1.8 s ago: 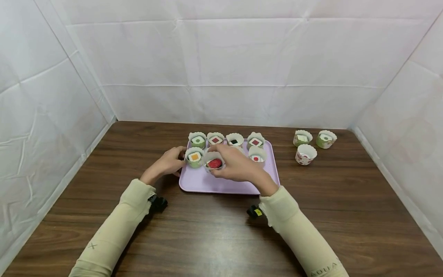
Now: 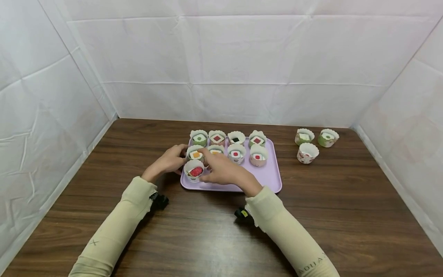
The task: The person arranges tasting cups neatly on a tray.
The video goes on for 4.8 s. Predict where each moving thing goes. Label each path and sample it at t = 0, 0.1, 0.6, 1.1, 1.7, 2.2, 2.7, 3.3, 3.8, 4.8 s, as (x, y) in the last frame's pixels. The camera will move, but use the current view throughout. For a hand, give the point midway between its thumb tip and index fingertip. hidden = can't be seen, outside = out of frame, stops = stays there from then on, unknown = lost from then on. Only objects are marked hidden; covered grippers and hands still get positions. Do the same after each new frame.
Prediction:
white floral paper cup with red-centered piece: (308, 153) (308, 153) (308, 153) (308, 153) (308, 153) (309, 154) (309, 154) (310, 152) (307, 149) (281, 147)
right hand: (201, 163) (203, 162) (230, 150) (277, 144) (304, 144) (305, 148) (305, 149) (307, 148) (304, 144) (277, 143)

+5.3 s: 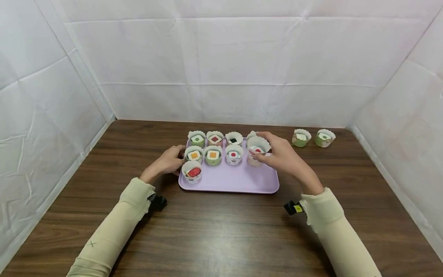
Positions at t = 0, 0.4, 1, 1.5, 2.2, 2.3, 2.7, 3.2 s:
white floral paper cup with red-centered piece: (258, 148) (235, 151) (211, 166) (212, 171) stops
right hand: (256, 144) (234, 149) (210, 164) (212, 166) (213, 166) (213, 166) (214, 167) (223, 161)

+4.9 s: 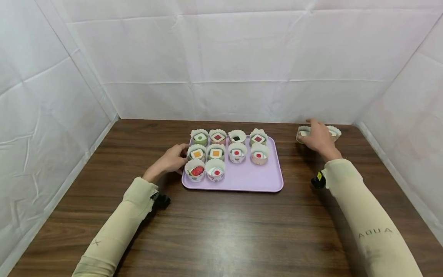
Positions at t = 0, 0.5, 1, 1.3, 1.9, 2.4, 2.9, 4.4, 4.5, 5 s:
green paper cup with pale square piece: (305, 135) (304, 135) (304, 136) (303, 134) (290, 136) (273, 144) (255, 155) (240, 170) stops
right hand: (301, 128) (302, 130) (302, 133) (301, 131) (287, 133) (268, 143) (251, 154) (237, 166) (238, 165) (242, 164)

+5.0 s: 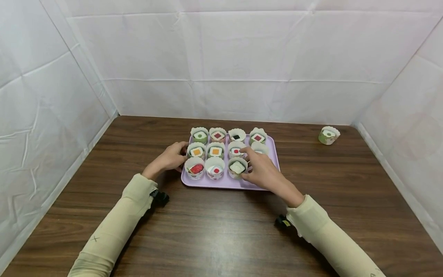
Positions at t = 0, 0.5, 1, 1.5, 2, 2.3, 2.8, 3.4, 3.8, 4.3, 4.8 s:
green paper cup with green-dotted piece: (329, 135) (329, 135) (329, 135) (329, 135) (329, 135) (328, 135) (326, 136) (314, 133) (297, 140) (273, 159) (260, 169)
right hand: (242, 163) (248, 164) (277, 157) (318, 130) (325, 127) (324, 131) (323, 132) (310, 130) (292, 137) (269, 158) (256, 168)

